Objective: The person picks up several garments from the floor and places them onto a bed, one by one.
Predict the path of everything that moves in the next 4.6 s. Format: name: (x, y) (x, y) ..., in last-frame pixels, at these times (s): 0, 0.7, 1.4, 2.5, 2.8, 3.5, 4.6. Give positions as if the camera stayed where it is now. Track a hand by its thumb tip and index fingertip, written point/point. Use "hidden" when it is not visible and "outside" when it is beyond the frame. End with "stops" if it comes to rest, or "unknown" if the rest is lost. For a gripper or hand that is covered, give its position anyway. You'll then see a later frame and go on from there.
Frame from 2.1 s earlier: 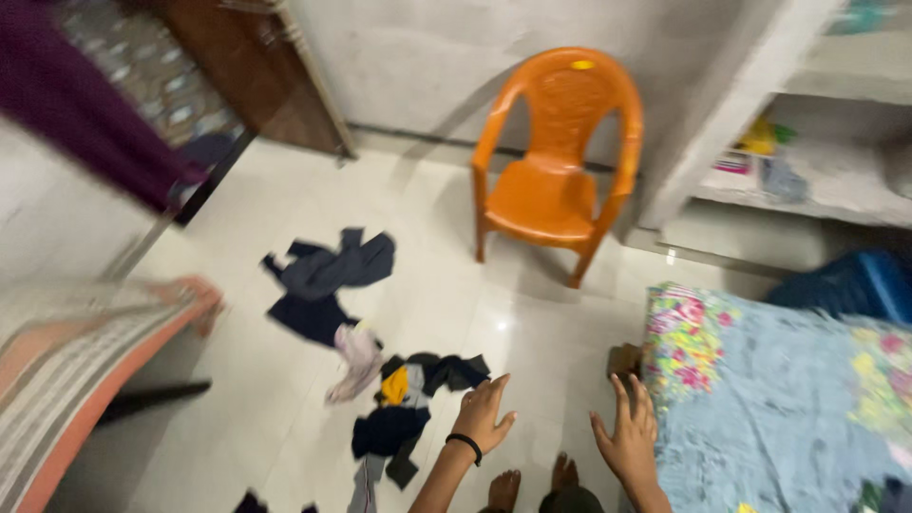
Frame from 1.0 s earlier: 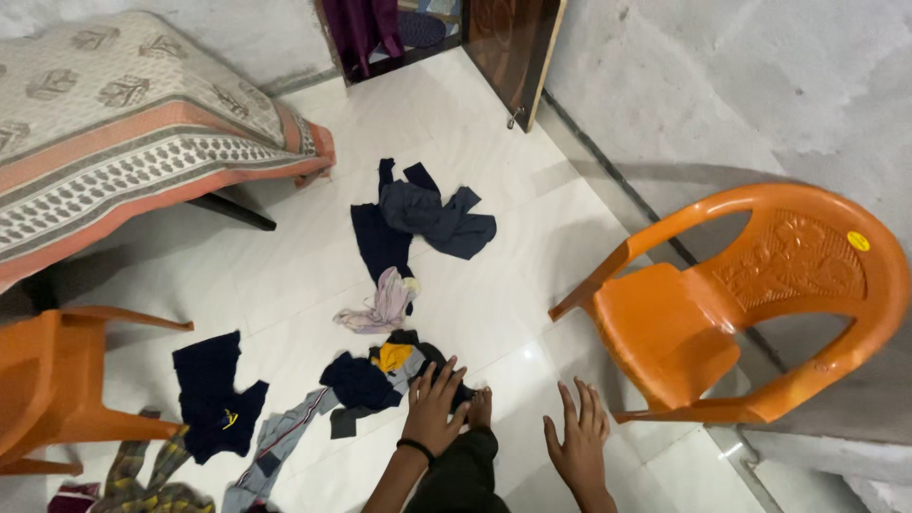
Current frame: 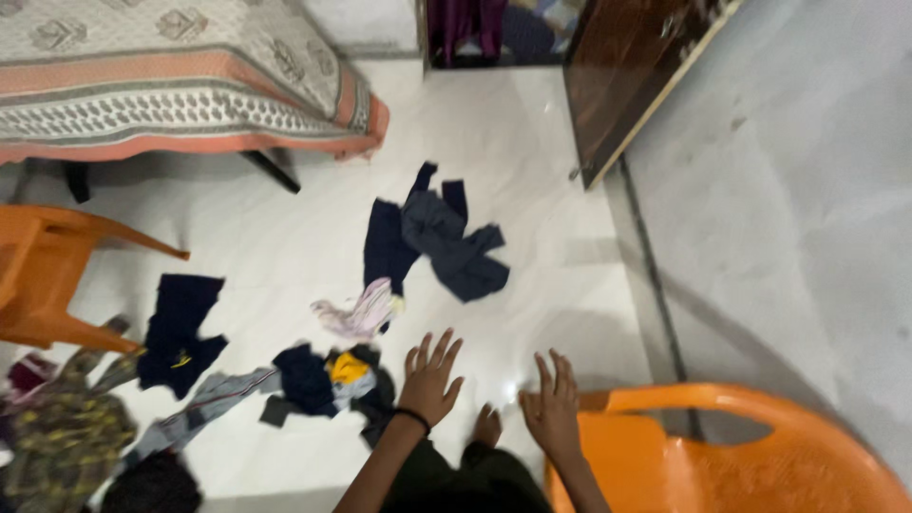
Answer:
dark gray button-up shirt: (450, 247) (450, 247) (450, 247) (417, 197) (415, 198) (429, 202) (356, 219)
left hand: (460, 378)/(459, 339) (422, 294)/(416, 261) (413, 223)/(401, 198) (395, 178)/(374, 187) (390, 183)/(391, 188) (373, 202)/(375, 204) (300, 229)/(304, 241)
right hand: (524, 390)/(540, 353) (500, 293)/(511, 258) (471, 212)/(477, 190) (428, 160)/(436, 147) (425, 160)/(429, 159) (461, 137)/(462, 132) (379, 108)/(374, 98)

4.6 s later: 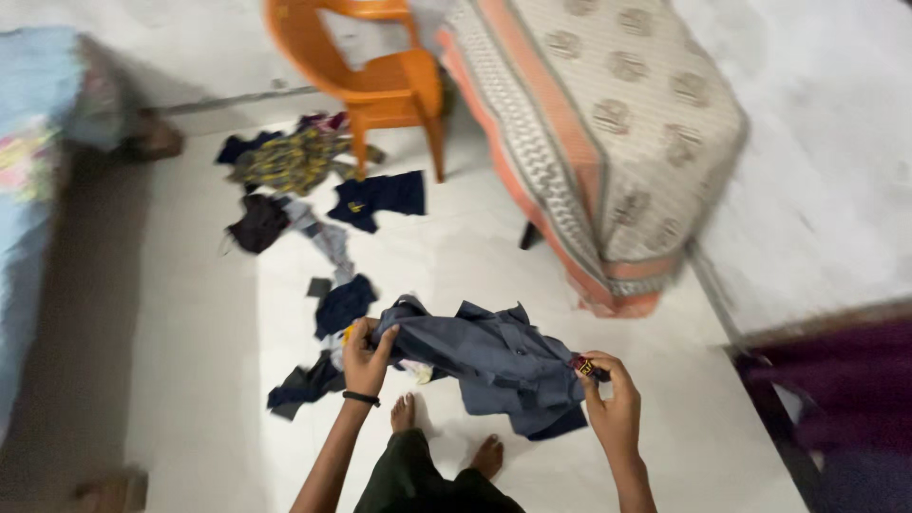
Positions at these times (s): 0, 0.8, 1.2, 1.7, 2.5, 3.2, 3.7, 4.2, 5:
dark gray button-up shirt: (484, 361) (349, 471) (281, 485) (155, 474) outside outside outside outside outside
left hand: (394, 327)/(385, 334) outside outside outside outside outside outside outside outside
right hand: (582, 373)/(591, 363) (377, 431)/(380, 417) (262, 426)/(261, 411) (135, 385)/(129, 368) outside outside outside outside outside

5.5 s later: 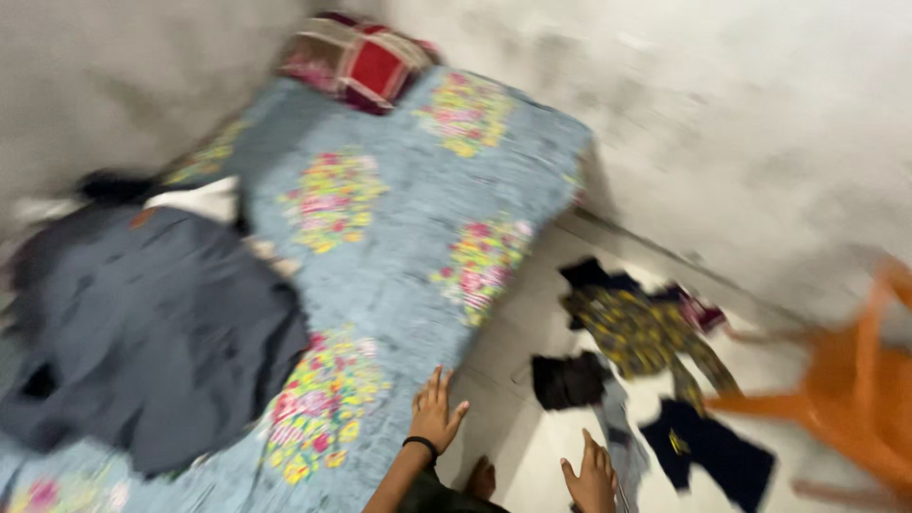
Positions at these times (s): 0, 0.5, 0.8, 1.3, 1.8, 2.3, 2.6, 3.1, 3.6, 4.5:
light gray top with red and white stripes: (618, 435) (618, 435) (618, 435) (618, 435) (618, 435) (618, 435) (618, 435) (618, 435) (669, 457) (653, 440)
left hand: (465, 404)/(447, 370) (510, 383)/(507, 348) (544, 376)/(547, 344) (573, 369)/(566, 342) (643, 451)/(660, 404) (624, 421)/(656, 399) (607, 389)/(638, 378) (647, 412)/(669, 402) (655, 439)/(678, 435) (674, 434)/(682, 428)
right hand: (557, 456)/(585, 419) outside outside outside outside (640, 503)/(676, 501) (638, 471)/(667, 483) (667, 484)/(691, 499) (668, 508)/outside (669, 477)/(689, 470)

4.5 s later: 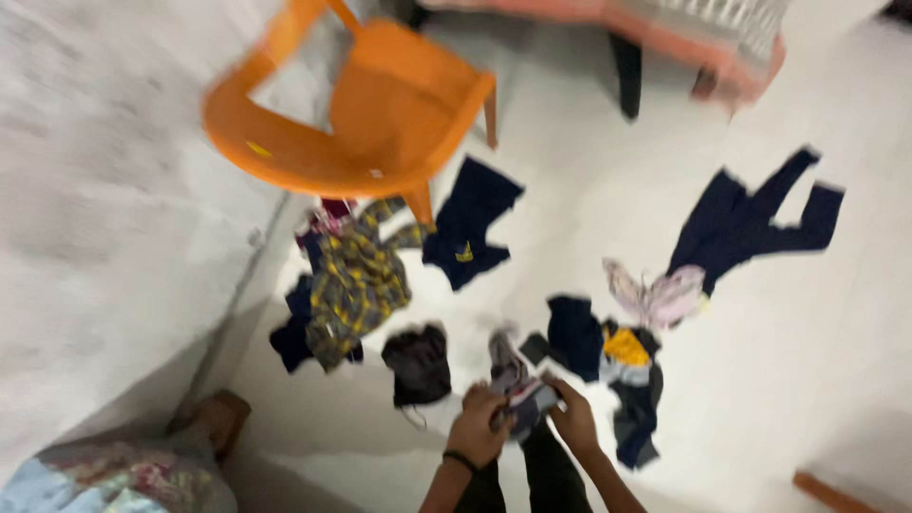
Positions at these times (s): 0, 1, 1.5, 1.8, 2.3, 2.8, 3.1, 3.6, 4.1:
light gray top with red and white stripes: (516, 392) (526, 345) (450, 404) (491, 463) outside outside outside outside outside
left hand: (510, 420)/(503, 397) (377, 472)/(392, 466) outside outside outside outside outside outside outside
right hand: (555, 406)/(547, 379) (675, 357)/(668, 335) (568, 497)/(540, 428) outside outside outside outside outside unknown

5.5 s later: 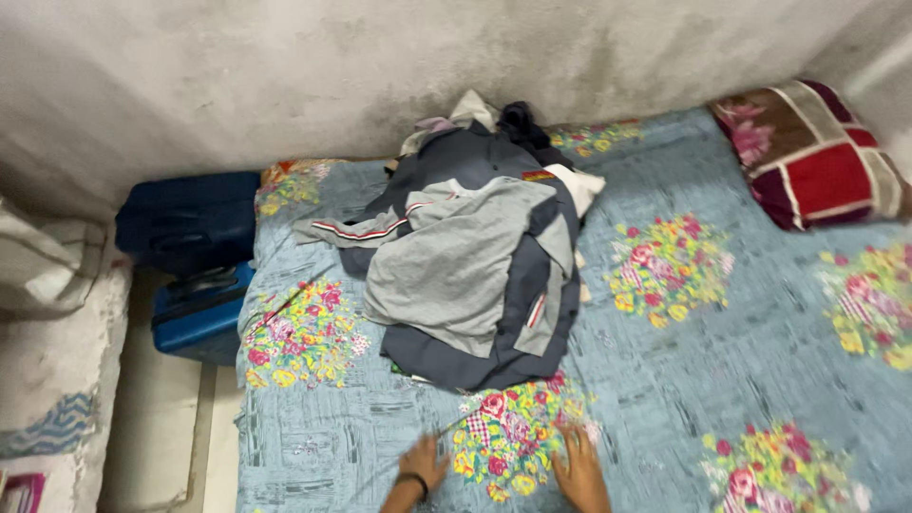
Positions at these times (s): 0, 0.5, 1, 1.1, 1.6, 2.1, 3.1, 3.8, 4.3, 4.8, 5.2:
left hand: (455, 452)/(436, 426) outside/(523, 481) outside outside outside outside outside outside outside outside outside
right hand: (549, 451)/(554, 418) outside outside outside outside outside outside outside outside outside outside

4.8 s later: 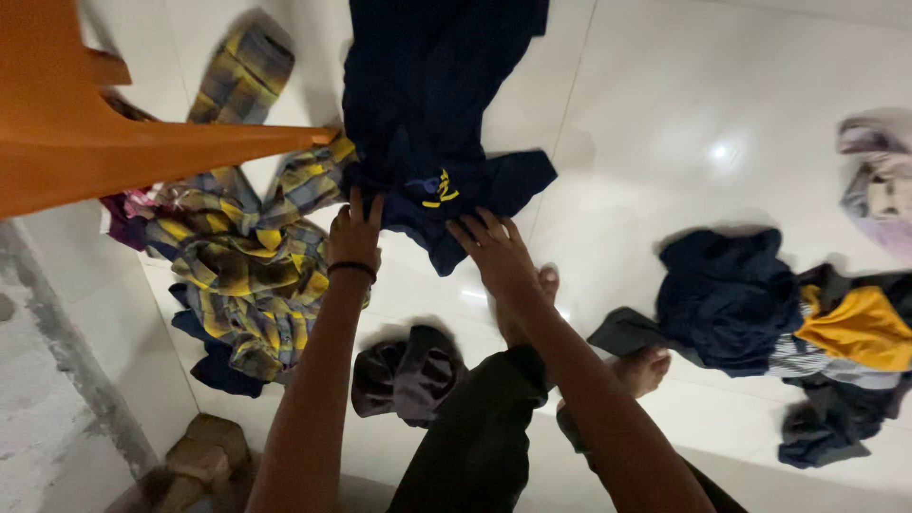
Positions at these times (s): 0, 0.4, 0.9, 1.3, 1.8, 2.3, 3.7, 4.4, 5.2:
navy T-shirt with yellow logo: (435, 121) (409, 121) outside hidden hidden hidden hidden hidden outside
left hand: (377, 243)/(378, 196) (321, 268)/(310, 242) outside outside unknown
right hand: (484, 252)/(453, 218) (490, 324)/(481, 291) outside unknown

